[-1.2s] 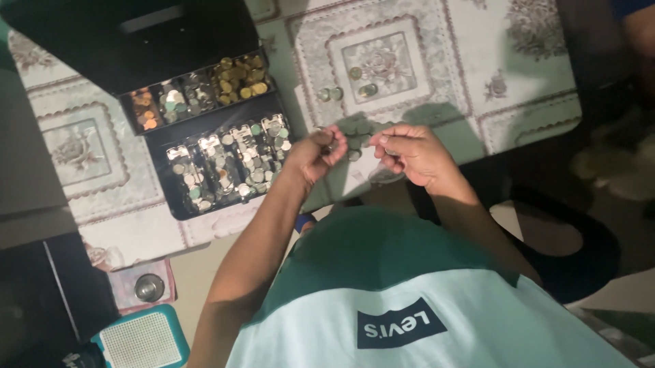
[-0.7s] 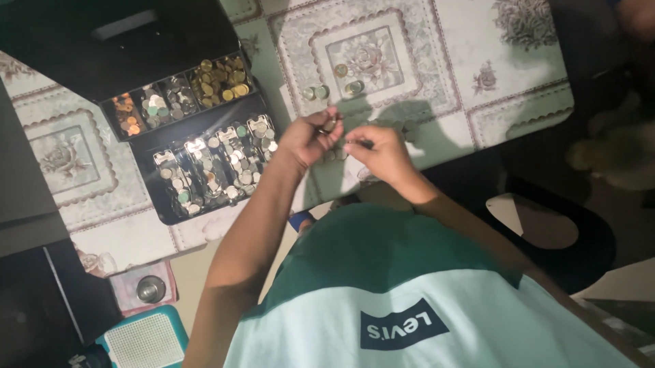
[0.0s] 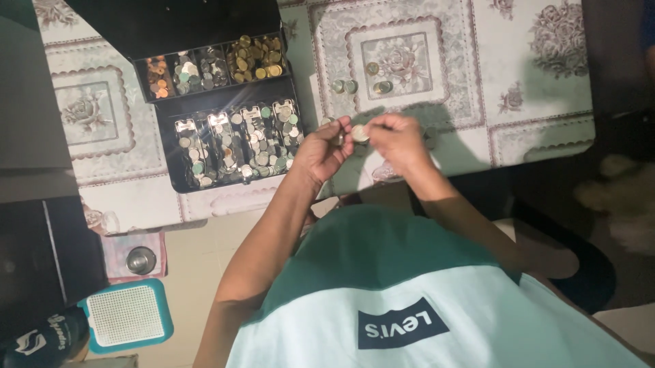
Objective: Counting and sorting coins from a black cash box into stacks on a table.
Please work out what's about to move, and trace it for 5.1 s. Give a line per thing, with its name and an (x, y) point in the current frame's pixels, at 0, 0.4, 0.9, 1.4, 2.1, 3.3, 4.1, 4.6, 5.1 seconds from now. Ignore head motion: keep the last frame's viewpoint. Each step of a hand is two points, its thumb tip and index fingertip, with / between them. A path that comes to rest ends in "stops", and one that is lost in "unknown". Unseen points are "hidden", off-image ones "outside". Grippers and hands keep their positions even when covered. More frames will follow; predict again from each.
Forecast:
small stack of silver coins: (336, 141) (350, 138) (348, 134) (342, 134) hidden (323, 94) stops
small bunch of gold coins: hidden hidden hidden hidden hidden (393, 128) (308, 145) (289, 160) (297, 160)
left hand: (336, 121)/(348, 120) (349, 125)/(356, 119) (345, 121)/(354, 116) (339, 117)/(351, 117) (327, 91)/(328, 91) (347, 99)/(355, 113) (281, 124)/(315, 123) (285, 151)/(296, 136) (278, 152)/(299, 139)
right hand: (364, 129)/(365, 130) (367, 129)/(371, 129) (348, 142)/(359, 131) (348, 131)/(353, 127) (387, 135)/(386, 134) (405, 116)/(385, 114) (311, 145)/(305, 130) (300, 158)/(286, 142) (305, 166)/(288, 144)

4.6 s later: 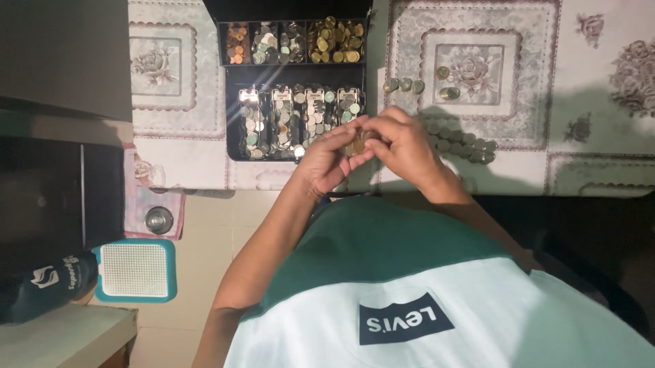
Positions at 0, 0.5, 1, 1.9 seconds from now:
small bunch of gold coins: (358, 142) (371, 142) (381, 145) (445, 94)
single silver coin: hidden (349, 151) (363, 148) hidden
left hand: (353, 133)/(366, 120) (353, 131)/(373, 122) (354, 116)/(384, 122) (366, 139)/(373, 138)
right hand: (372, 141)/(364, 122) (378, 150)/(366, 124) (380, 148)/(379, 138) (441, 101)/(447, 87)

